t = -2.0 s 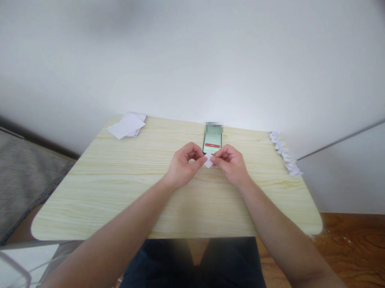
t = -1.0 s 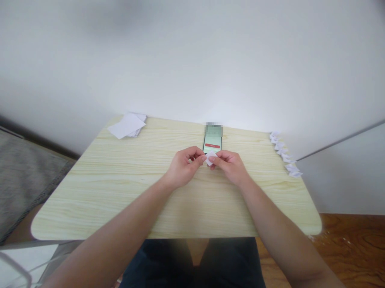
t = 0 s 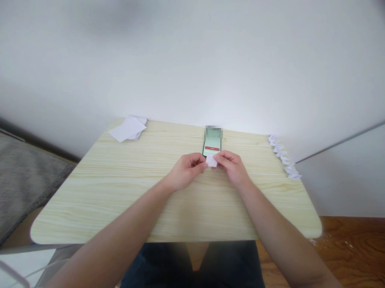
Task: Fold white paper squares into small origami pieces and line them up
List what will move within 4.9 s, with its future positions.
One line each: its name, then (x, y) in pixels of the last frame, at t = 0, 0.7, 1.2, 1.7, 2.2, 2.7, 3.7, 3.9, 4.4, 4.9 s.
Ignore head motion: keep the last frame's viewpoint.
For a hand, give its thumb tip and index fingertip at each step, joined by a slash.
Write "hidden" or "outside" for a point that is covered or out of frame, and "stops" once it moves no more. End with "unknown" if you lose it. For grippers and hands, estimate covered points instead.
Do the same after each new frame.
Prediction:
left hand: (208, 165)/(205, 170) (207, 164)/(206, 166) (207, 160)/(204, 160) (208, 162)/(206, 159) (208, 159)/(204, 160) (208, 161)/(202, 161) (208, 162)/(206, 164) (207, 162)/(206, 168) (207, 162)/(205, 167) (206, 159)/(204, 164)

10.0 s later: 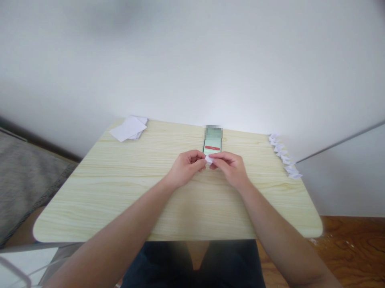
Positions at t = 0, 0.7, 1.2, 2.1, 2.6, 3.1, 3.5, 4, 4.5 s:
left hand: (208, 161)/(208, 162) (207, 161)/(207, 161) (205, 167)/(206, 169) (203, 166)/(205, 169) (206, 167)/(207, 166) (204, 164)/(205, 165) (205, 165)/(206, 166) (204, 160)/(205, 161) (202, 153)/(201, 153)
right hand: (213, 160)/(210, 157) (209, 163)/(209, 159) (211, 166)/(209, 165) (211, 167)/(211, 167) (211, 166)/(209, 167) (210, 165)/(210, 164) (210, 165)/(208, 162) (212, 160)/(210, 161) (216, 154)/(216, 155)

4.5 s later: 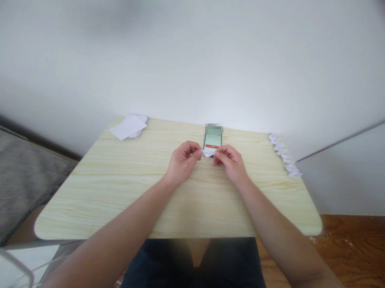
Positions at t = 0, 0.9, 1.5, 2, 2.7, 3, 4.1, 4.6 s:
left hand: (203, 152)/(201, 152) (211, 160)/(208, 156) (212, 162)/(207, 159) (210, 162)/(207, 160) (209, 158)/(209, 158) stops
right hand: (216, 153)/(217, 154) (211, 158)/(213, 157) stops

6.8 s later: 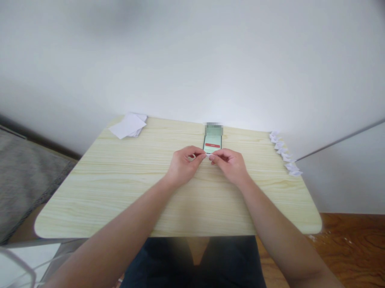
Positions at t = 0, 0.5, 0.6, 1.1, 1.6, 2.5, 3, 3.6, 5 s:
small white origami piece: (208, 156) (209, 157) (209, 156) (208, 156) (208, 155) (207, 155) (208, 153) (209, 158) (254, 159)
right hand: (211, 157)/(211, 158) (211, 157)/(213, 160) (211, 158)/(212, 161) (210, 158)/(210, 161) (211, 157)/(212, 158) (211, 155)/(215, 163) (215, 152)/(217, 162) (215, 156)/(215, 157) (261, 158)/(258, 158)

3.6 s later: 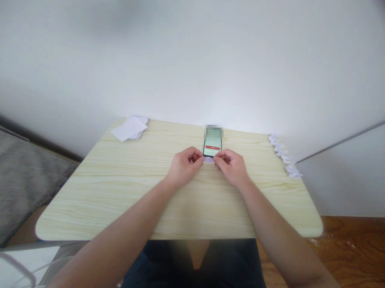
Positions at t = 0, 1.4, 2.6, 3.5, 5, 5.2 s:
small white origami piece: (209, 160) (254, 161) (250, 130) (264, 133) stops
white paper square: (129, 128) (129, 128) (129, 128) (130, 124) (213, 154) (213, 150)
left hand: (203, 159)/(203, 160) (203, 157)/(203, 153) (194, 151)/(195, 149) (140, 132)/(133, 131) (201, 159)/(201, 161) (201, 154)/(199, 154)
right hand: (215, 158)/(215, 159) (261, 160)/(258, 160) (250, 130)/(251, 131) (228, 140)/(227, 142) (217, 159)/(219, 151) (217, 154)/(220, 147)

